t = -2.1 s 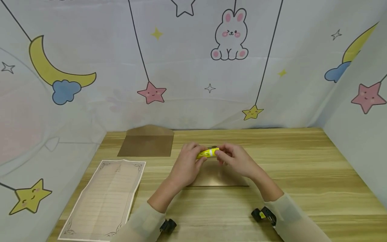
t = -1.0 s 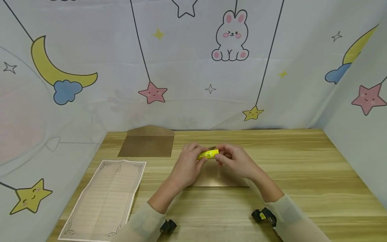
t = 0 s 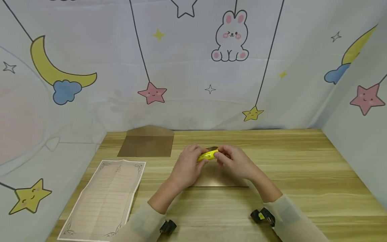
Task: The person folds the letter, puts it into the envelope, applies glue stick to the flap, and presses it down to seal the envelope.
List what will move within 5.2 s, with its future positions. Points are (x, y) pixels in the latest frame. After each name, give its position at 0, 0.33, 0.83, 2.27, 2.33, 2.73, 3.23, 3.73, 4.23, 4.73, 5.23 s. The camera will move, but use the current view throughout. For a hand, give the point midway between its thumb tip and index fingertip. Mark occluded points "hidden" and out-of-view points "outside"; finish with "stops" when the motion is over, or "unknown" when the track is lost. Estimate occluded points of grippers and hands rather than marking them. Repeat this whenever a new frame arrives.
yellow glue stick: (208, 155) (207, 151) (205, 150) (226, 149) (229, 149) (243, 146) (264, 145) (274, 148) (273, 150) stops
left hand: (205, 157) (204, 152) (202, 149) (198, 149) (197, 149) (193, 151) (190, 155) (189, 156) (189, 156) (189, 156) (189, 150)
right hand: (211, 155) (210, 149) (206, 154) (221, 152) (223, 151) (240, 148) (259, 147) (269, 151) (269, 152) (267, 147) (248, 145)

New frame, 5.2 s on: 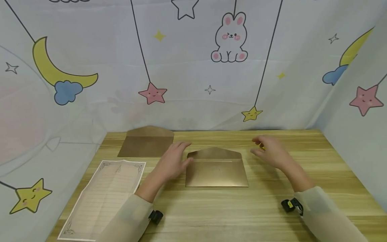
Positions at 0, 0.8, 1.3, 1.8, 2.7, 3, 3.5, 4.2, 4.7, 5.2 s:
left hand: (189, 150) (193, 151) (191, 152) (191, 156) (199, 168) (199, 169) (199, 169) (202, 170) (220, 169) (203, 171)
right hand: (247, 145) (227, 152) (227, 152) (228, 155) (222, 166) (210, 168) (209, 168) (228, 164) (228, 165) (226, 168)

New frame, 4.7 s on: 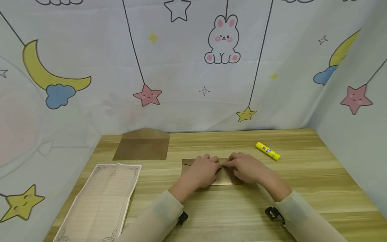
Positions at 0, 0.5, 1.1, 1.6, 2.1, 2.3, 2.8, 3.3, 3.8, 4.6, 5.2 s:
brown envelope: (215, 171) (212, 172) (210, 171) (210, 159) (210, 147) stops
cream lined letter paper: (102, 201) (102, 201) (102, 201) (102, 201) (102, 201) (102, 201) (102, 201) (102, 201) (102, 201) (107, 201) (109, 196)
left hand: (216, 170) (199, 172) (188, 178) (187, 167) (189, 155) (190, 153) (188, 153) (172, 152) (127, 159) (102, 179) (91, 168)
right hand: (223, 165) (222, 169) (222, 176) (225, 167) (224, 154) (223, 153) (223, 153) (225, 154) (228, 157) stops

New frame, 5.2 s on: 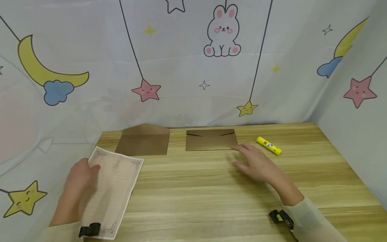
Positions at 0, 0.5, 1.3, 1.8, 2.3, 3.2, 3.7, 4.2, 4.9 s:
cream lined letter paper: (109, 192) (121, 180) (178, 157) (204, 154) (208, 149) (207, 145) (207, 143) (207, 152) (212, 171)
left hand: (92, 164) (105, 152) (157, 136) (182, 134) (186, 140) (184, 137) (184, 141) (183, 144) (193, 159)
right hand: (228, 154) (227, 153) (219, 146) (219, 144) (223, 141) (227, 132) (223, 140) (224, 141) (221, 145)

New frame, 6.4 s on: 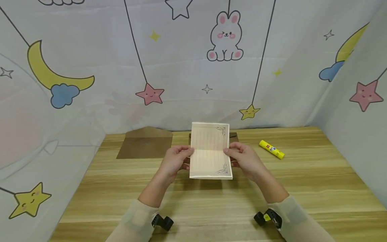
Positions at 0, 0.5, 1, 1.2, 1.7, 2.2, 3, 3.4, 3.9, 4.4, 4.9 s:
cream lined letter paper: (210, 151) (212, 161) (212, 161) (211, 161) (208, 156) (210, 162) (216, 157) (215, 160) (212, 163) (208, 155) (205, 143)
left hand: (191, 149) (190, 150) (193, 151) (193, 149) (193, 147) (205, 154) (204, 157) (206, 157) (208, 157) (194, 147) (184, 142)
right hand: (221, 149) (222, 147) (222, 146) (221, 147) (221, 149) (212, 155) (217, 149) (213, 153) (210, 156) (221, 148) (226, 137)

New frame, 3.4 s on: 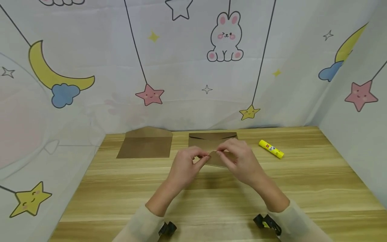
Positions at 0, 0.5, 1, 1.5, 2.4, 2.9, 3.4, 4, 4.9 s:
cream lined letter paper: (215, 159) (212, 162) (208, 155) (205, 143) (213, 144) (218, 145) (227, 150) (230, 154) (230, 154)
brown envelope: (146, 144) (146, 144) (146, 144) (146, 144) (146, 144) (146, 144) (146, 144) (147, 144) (160, 160)
left hand: (207, 157) (208, 157) (194, 147) (184, 142) (201, 155) (189, 150) (154, 143) (133, 147) (142, 164)
right hand: (214, 153) (210, 155) (221, 147) (226, 137) (220, 143) (225, 142) (232, 147) (236, 149) (235, 150)

